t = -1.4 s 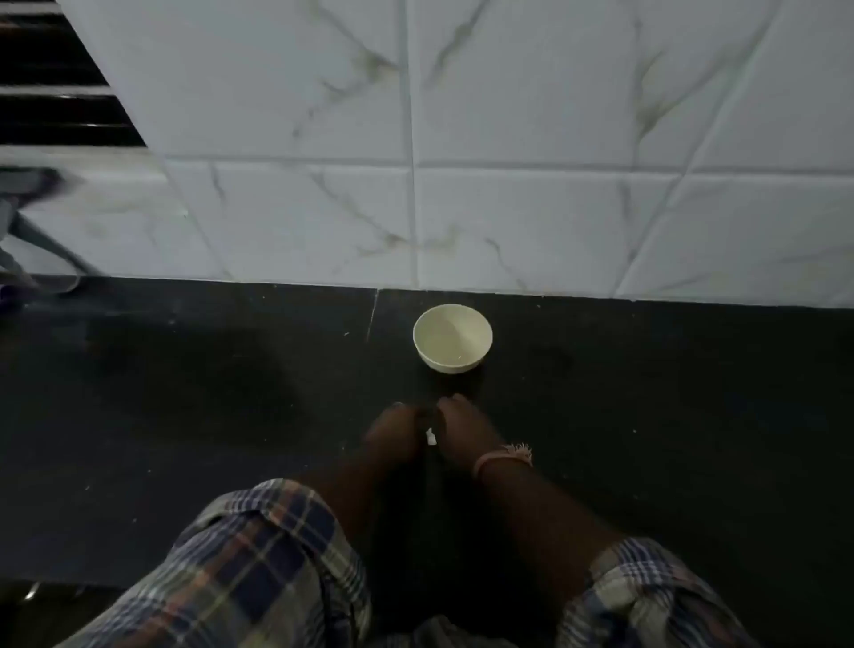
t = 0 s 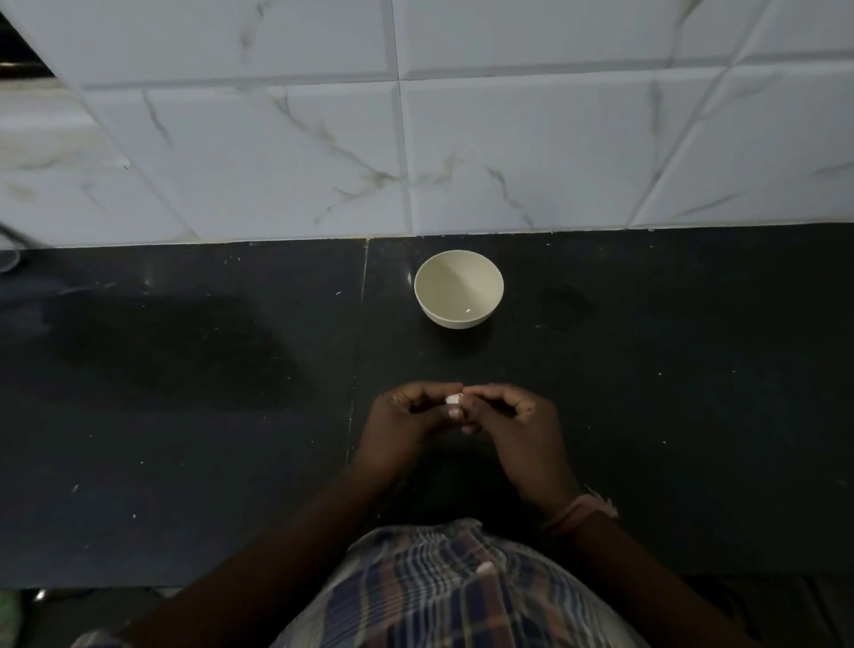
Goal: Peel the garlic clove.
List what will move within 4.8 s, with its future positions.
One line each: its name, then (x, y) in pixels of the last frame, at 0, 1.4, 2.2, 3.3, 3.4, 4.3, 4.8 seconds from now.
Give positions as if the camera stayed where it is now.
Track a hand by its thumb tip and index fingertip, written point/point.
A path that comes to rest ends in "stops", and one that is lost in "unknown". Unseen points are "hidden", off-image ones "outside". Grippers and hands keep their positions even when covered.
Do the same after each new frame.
small garlic bulb: (454, 399) (464, 408) (461, 421) (455, 422) (455, 422) (443, 430) (458, 413)
left hand: (457, 414)/(460, 391) (460, 413)/(466, 398) (454, 421)/(468, 410) (453, 423)/(475, 426) (453, 423)/(475, 428) (447, 426)/(462, 416) (462, 420)/(471, 414)
right hand: (465, 400)/(464, 394) (493, 394)/(487, 394) (487, 419)/(478, 407) (471, 425)/(465, 427) (471, 425)/(465, 428) (482, 415)/(478, 415) (474, 423)/(469, 422)

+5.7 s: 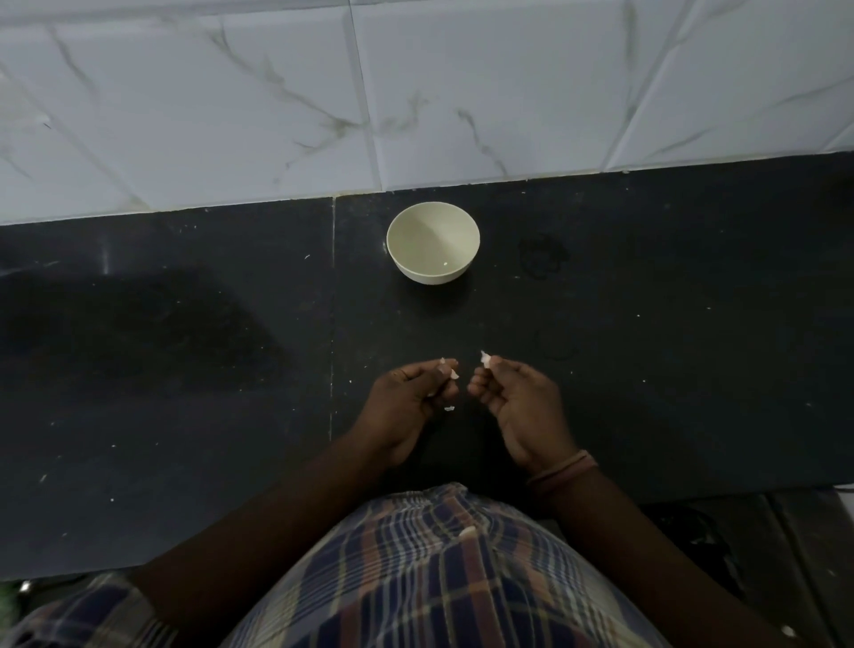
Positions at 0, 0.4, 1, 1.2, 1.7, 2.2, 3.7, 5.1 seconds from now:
small garlic bulb: (450, 370) (433, 400) (448, 400) (457, 390) (434, 372) (438, 359) (436, 389) (430, 380)
left hand: (444, 372)/(455, 366) (450, 385)/(452, 384) (454, 373)/(470, 379) (456, 384)/(476, 376) (427, 359)/(447, 362) (431, 360)/(444, 350) (417, 388)/(439, 383) (424, 384)/(431, 370)
right hand: (492, 363)/(484, 364) (516, 384)/(508, 384) (488, 387)/(483, 383) (500, 379)/(496, 370) (448, 381)/(438, 372) (447, 365)/(445, 364) (477, 385)/(469, 383) (474, 377)/(467, 378)

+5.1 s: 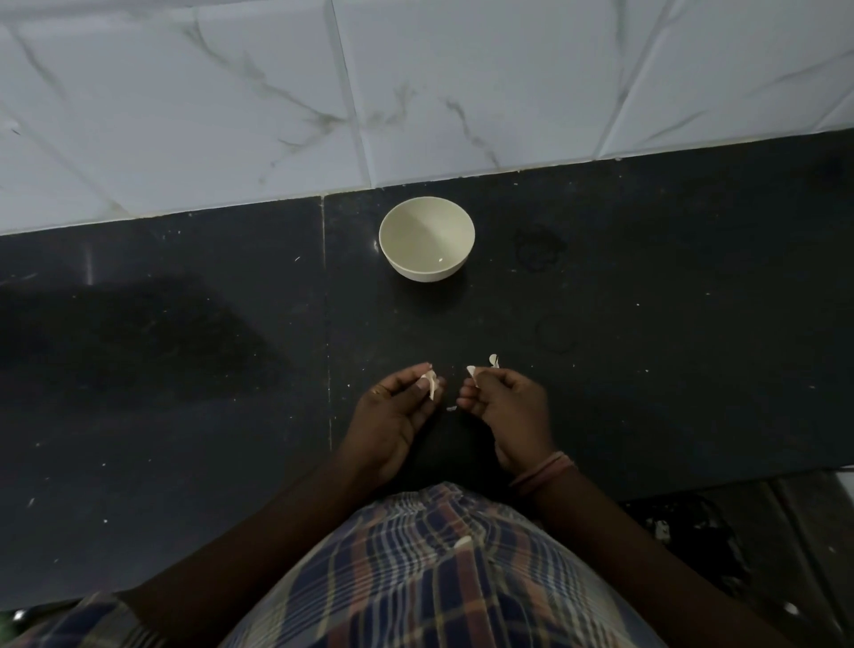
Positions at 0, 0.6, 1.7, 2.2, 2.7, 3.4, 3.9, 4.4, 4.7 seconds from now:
left hand: (425, 385)/(432, 370) (435, 394)/(443, 378) (428, 397)/(445, 387) (432, 397)/(436, 371) (438, 393)/(441, 376) (438, 395)/(443, 376) (446, 401)/(450, 380) (441, 398)/(446, 384) (440, 392)/(447, 378)
right hand: (476, 376)/(469, 376) (494, 381)/(494, 374) (448, 387)/(443, 389) (500, 376)/(498, 377) (442, 380)/(438, 380) (485, 374)/(475, 378) (487, 383)/(482, 381) (454, 388)/(444, 396) (461, 382)/(447, 387)

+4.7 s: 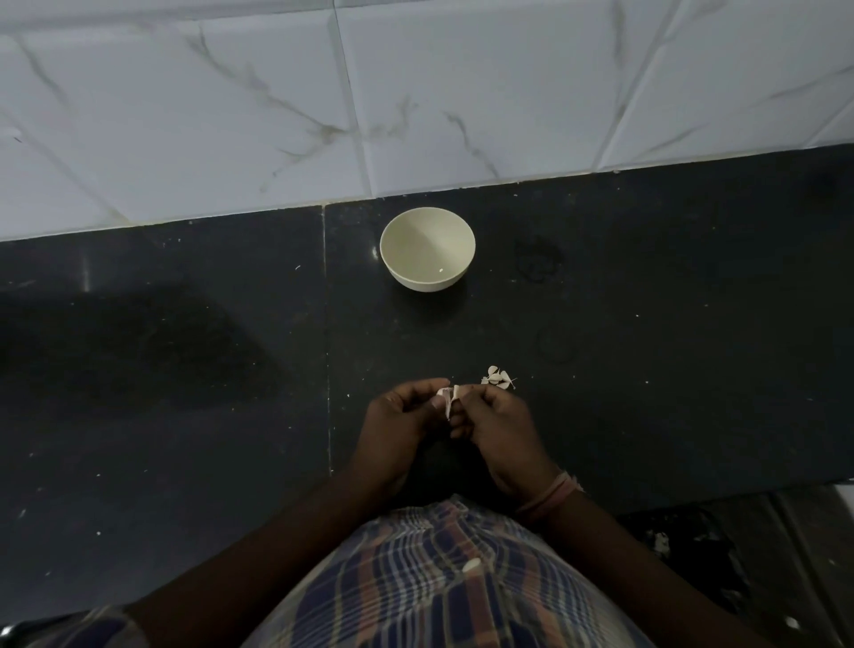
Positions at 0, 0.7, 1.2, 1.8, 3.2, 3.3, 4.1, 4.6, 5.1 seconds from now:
small garlic bulb: (446, 397) (438, 391) (439, 397) (436, 393) (445, 390) (439, 389) (440, 407) (433, 399) (425, 393)
garlic clove with long tip: hidden hidden hidden hidden hidden (456, 388) (490, 352) stops
left hand: (441, 403)/(447, 389) (440, 405)/(440, 387) (440, 410)/(440, 394) (431, 400)/(441, 384) (444, 396)/(444, 386) (440, 397)/(441, 385) (442, 415)/(434, 397) (423, 409)/(425, 393) (412, 406)/(426, 392)
right hand: (462, 393)/(448, 398) (450, 387)/(443, 389) (452, 396)/(442, 403) (493, 391)/(486, 390) (457, 387)/(449, 395) (466, 386)/(455, 393) (446, 407)/(442, 403) (503, 397)/(497, 389) (455, 413)/(456, 406)

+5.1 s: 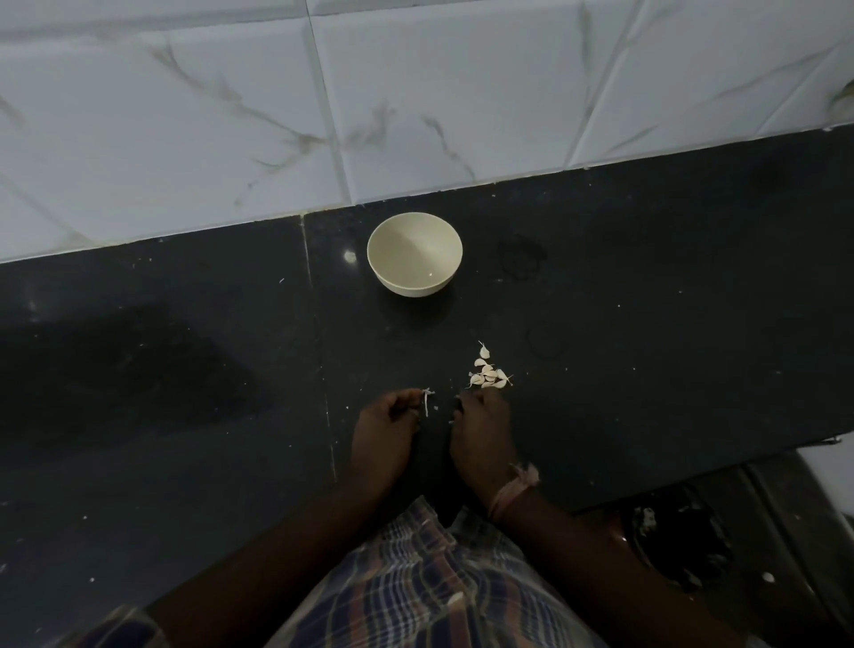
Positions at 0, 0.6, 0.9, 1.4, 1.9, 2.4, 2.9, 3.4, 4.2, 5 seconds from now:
pale garlic clove: hidden (493, 390) (493, 390) (491, 391) (460, 388) (450, 381) (459, 381) (452, 380) hidden (452, 372)
left hand: (415, 413)/(428, 397) (450, 405)/(469, 386) (467, 409)/(479, 395) (475, 409)/(491, 395) (452, 395)/(463, 387) (444, 389)/(446, 377) (453, 385)/(453, 379) (443, 384)/(449, 380) (443, 375)/(453, 369) (443, 377)/(447, 367)
right hand: (457, 415)/(456, 408) (504, 393)/(498, 389) (495, 395)/(499, 399) (485, 388)/(481, 391) (464, 390)/(456, 384) (459, 380)/(452, 382) (460, 379)/(460, 385) (451, 381)/(453, 389) (454, 372)/(452, 386) (459, 373)/(451, 381)

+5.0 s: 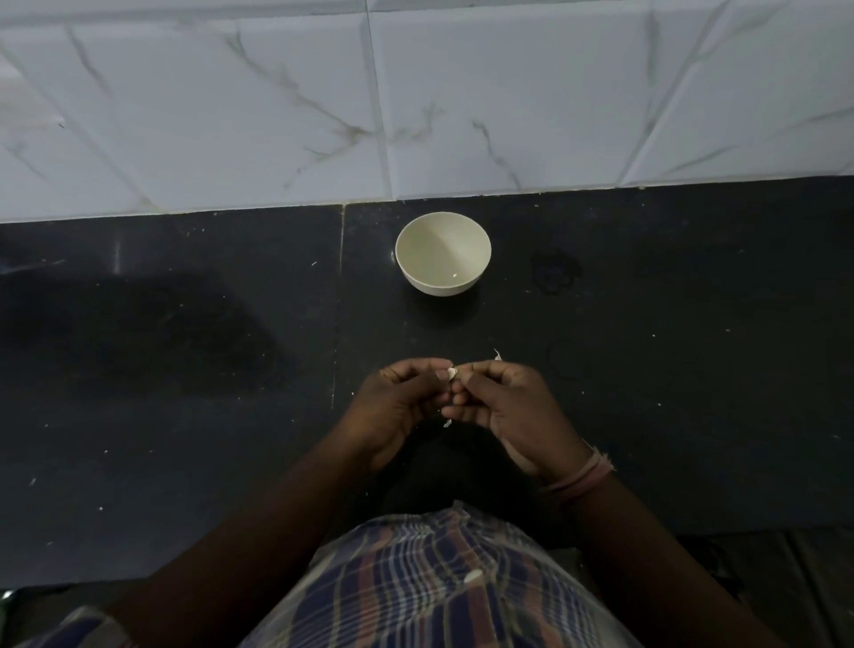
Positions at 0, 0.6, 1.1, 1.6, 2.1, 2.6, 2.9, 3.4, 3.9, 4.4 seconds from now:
pale garlic clove: (452, 373) (445, 381) (441, 374) (435, 372) (431, 374) (436, 374) (437, 381) (441, 378) (438, 375) (439, 367)
left hand: (444, 377)/(451, 368) (437, 387)/(448, 376) (436, 382)/(438, 369) (426, 375)/(432, 366) (424, 381)/(425, 372) (427, 381)/(436, 379) (427, 386)/(444, 392) (433, 386)/(450, 387) (433, 381)/(446, 380) (431, 379)/(442, 374)
right hand: (461, 376)/(452, 383) (454, 382)/(447, 388) (454, 372)/(442, 380) (447, 373)/(436, 385) (454, 382)/(442, 367) (447, 376)/(442, 381) (445, 383)/(437, 388) (452, 379)/(443, 381) (458, 386)/(447, 375) (445, 373)/(441, 369)

